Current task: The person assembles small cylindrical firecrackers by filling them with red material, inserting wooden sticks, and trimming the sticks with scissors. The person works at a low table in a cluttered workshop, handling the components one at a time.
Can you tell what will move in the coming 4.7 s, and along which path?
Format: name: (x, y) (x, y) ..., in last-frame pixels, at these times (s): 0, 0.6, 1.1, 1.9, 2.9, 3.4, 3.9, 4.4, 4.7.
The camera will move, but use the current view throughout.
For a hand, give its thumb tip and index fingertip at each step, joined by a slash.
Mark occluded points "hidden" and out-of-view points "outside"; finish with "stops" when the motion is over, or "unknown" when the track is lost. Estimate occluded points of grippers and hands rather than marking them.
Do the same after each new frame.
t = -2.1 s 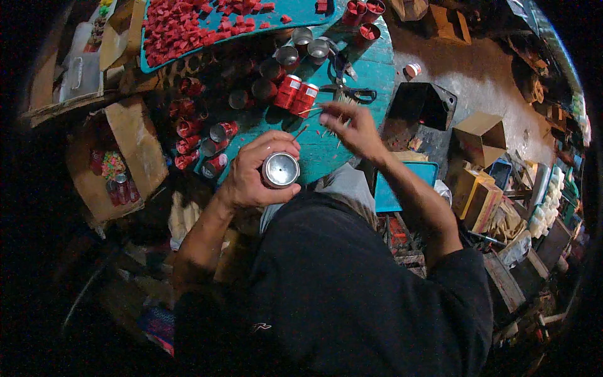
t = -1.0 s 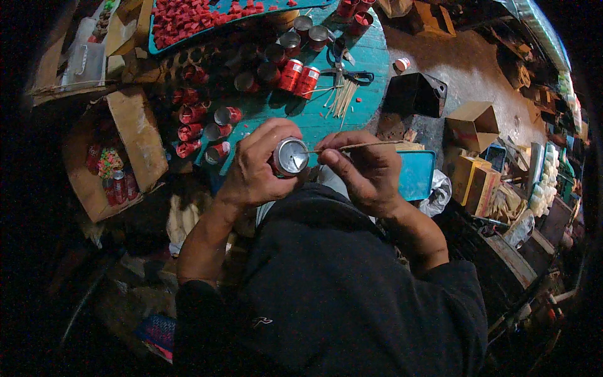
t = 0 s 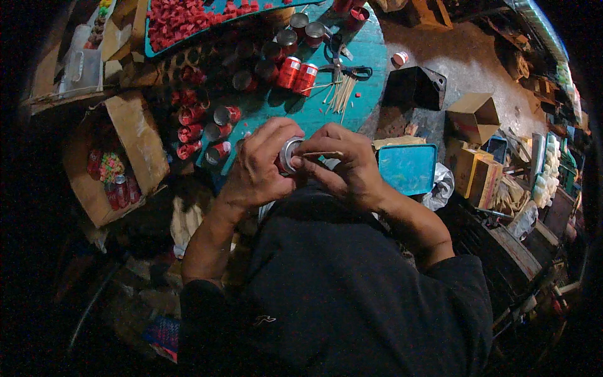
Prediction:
red cut-open soda can: (289, 156) (293, 151) (293, 153) (284, 155) (272, 116) (292, 122) (319, 127) (318, 125) (308, 118)
thin wick stick: (320, 154) (307, 150) (304, 152) (290, 143) (228, 98) (263, 126) hidden hidden hidden
left hand: (294, 166)/(299, 131) (303, 165)/(302, 129) (308, 161)/(301, 127) (304, 167)/(283, 122) (246, 108)/(257, 92) (279, 113)/(278, 106) (299, 132)/(304, 128) (300, 129)/(302, 129) (290, 133)/(287, 124)
right hand: (303, 161)/(305, 152) (316, 157)/(308, 140) (320, 156)/(315, 146) (319, 147)/(313, 121) (293, 133)/(282, 113) (312, 146)/(311, 126) (318, 139)/(335, 116) (317, 140)/(328, 116) (315, 134)/(317, 112)

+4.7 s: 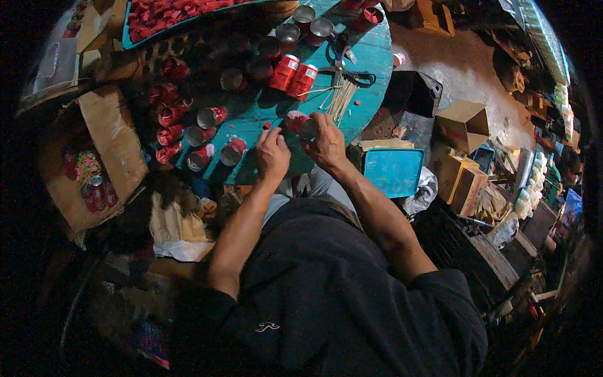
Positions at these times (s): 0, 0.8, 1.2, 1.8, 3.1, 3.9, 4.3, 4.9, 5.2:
small red chunk: (267, 125) (280, 120) (290, 139) hidden hidden hidden hidden hidden hidden
left hand: (279, 136)/(276, 126) (285, 123)/(281, 114) (293, 146)/(290, 135) (290, 136)/(282, 116) (253, 45)/(226, 35) (304, 115)/(308, 110) (299, 126)/(301, 120) (291, 128)/(292, 120) (291, 128)/(291, 123)
right hand: (307, 141)/(312, 118) (297, 128)/(307, 104) (305, 143)/(315, 124) (322, 105)/(328, 92) outside outside outside (333, 77)/(315, 79) (329, 86)/(312, 89)

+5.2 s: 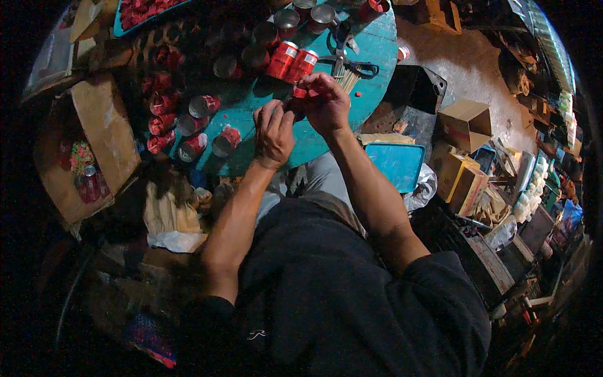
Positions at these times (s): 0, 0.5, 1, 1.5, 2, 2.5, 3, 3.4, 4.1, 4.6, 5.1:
handful of red chunks: (309, 91) (314, 99) (315, 101) (313, 108) (300, 114) (296, 114) (296, 114) (296, 114) (296, 114) hidden hidden
handful of red chunks: hidden hidden hidden hidden hidden hidden hidden hidden (320, 89) (323, 105) (329, 108)
left hand: (288, 119)/(288, 113) (287, 118)/(290, 110) (291, 118)/(291, 111) (290, 118)/(292, 111) (289, 116)/(291, 108) (298, 130)/(286, 105) (311, 128)/(298, 98) (303, 134)/(285, 100) (292, 127)/(292, 124) (287, 122)/(292, 115) (293, 112)/(297, 104)
right hand: (328, 75)/(311, 78) (326, 84)/(312, 90) (321, 88)/(313, 87) (313, 93)/(311, 90) (308, 120)/(303, 111) outside outside outside (336, 67)/(317, 71) (331, 86)/(320, 97) (349, 97)/(333, 105)

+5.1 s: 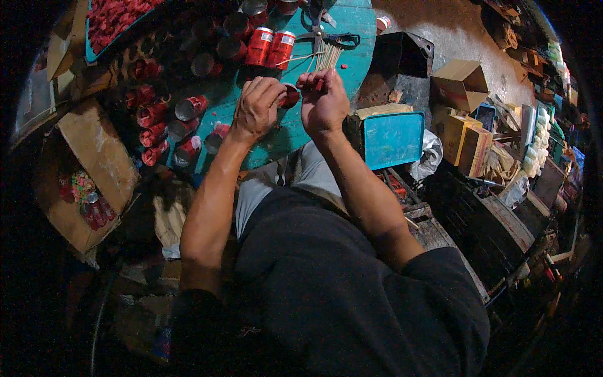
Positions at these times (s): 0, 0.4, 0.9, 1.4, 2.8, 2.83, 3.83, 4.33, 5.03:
red cut-open soda can: (287, 96) (288, 95) (287, 97) (288, 97) (283, 104) (285, 103) outside outside outside
handful of red chunks: (316, 85) (299, 91) (287, 96) (287, 96) (284, 101) (286, 100) outside outside outside
left hand: (280, 97)/(283, 87) (281, 104)/(284, 96) (278, 110)/(274, 93) (263, 98)/(260, 81) (281, 127)/(267, 101) (281, 129)/(267, 104) (297, 102)/(288, 84) (298, 68)/(279, 57) (288, 80)/(262, 51)
right hand: (334, 69)/(319, 81) (296, 99)/(295, 89) (305, 98)/(300, 86) (326, 81)/(326, 71) (290, 118)/(287, 88) (290, 118)/(287, 88) (345, 5)/outside (323, 49)/(324, 42) (307, 75)/(298, 66)

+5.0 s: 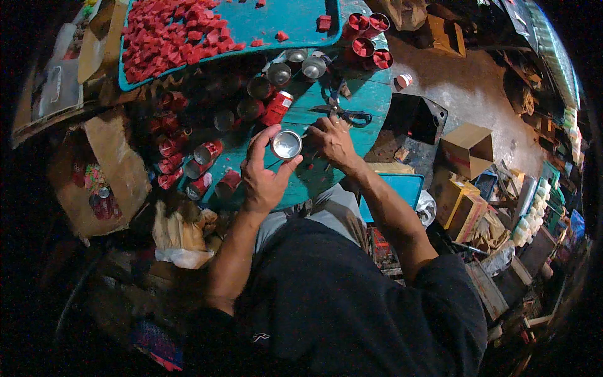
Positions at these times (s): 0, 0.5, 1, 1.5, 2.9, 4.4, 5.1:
red cut-open soda can: (285, 145) (269, 159) (274, 163) (278, 162) (271, 189) (248, 199) (243, 203)
black-handled scissors: (334, 108) (334, 108) (335, 106) (328, 158) (310, 188) (331, 127) (331, 127)
thin wick stick: hidden (290, 124) (290, 124) (290, 124) (290, 124) (296, 111) (285, 179)
left hand: (295, 156)/(277, 127) (279, 169)/(260, 143) (285, 174)/(266, 149) (285, 171)/(273, 142) (267, 190)/(276, 174) (259, 211)/(253, 177) (252, 208)/(239, 179)
right hand: (316, 140)/(310, 129) (307, 149)/(304, 139) (332, 110)/(345, 105) (331, 165)/(334, 162) (310, 200)/(319, 199) (304, 121)/(297, 114) (285, 196)/(284, 184)

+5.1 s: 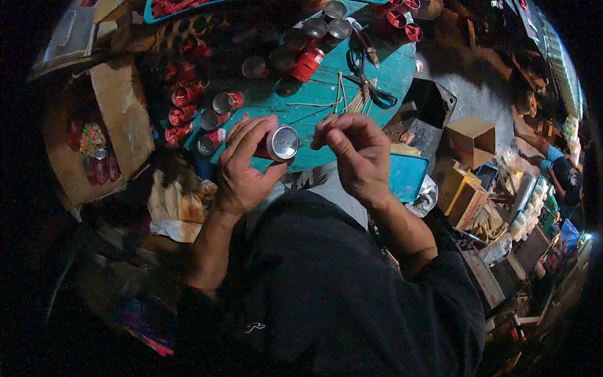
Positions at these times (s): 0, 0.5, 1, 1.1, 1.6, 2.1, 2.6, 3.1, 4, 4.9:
red cut-open soda can: (279, 143) (282, 142) (279, 141) (281, 141) (287, 140) (285, 140) (280, 139) (288, 128) (287, 134) (297, 109)
thin wick stick: (325, 123) (347, 136) (301, 143) (328, 130) (302, 142) (291, 143) (283, 135) (281, 102) hidden hidden
left hand: (280, 157)/(274, 119) (282, 158)/(277, 117) (282, 160)/(279, 117) (284, 160)/(280, 118) (291, 159)/(284, 116) (293, 159)/(280, 113) (300, 149)/(288, 112) (276, 101)/(282, 100) (275, 117)/(277, 117) (282, 91)/(292, 96)
right hand: (329, 137)/(327, 126) (314, 145)/(316, 136) (298, 148)/(303, 134) (296, 147)/(301, 132) (309, 135)/(309, 128) (303, 133)/(303, 126) (302, 126)/(301, 117) (303, 106)/(301, 94) outside outside

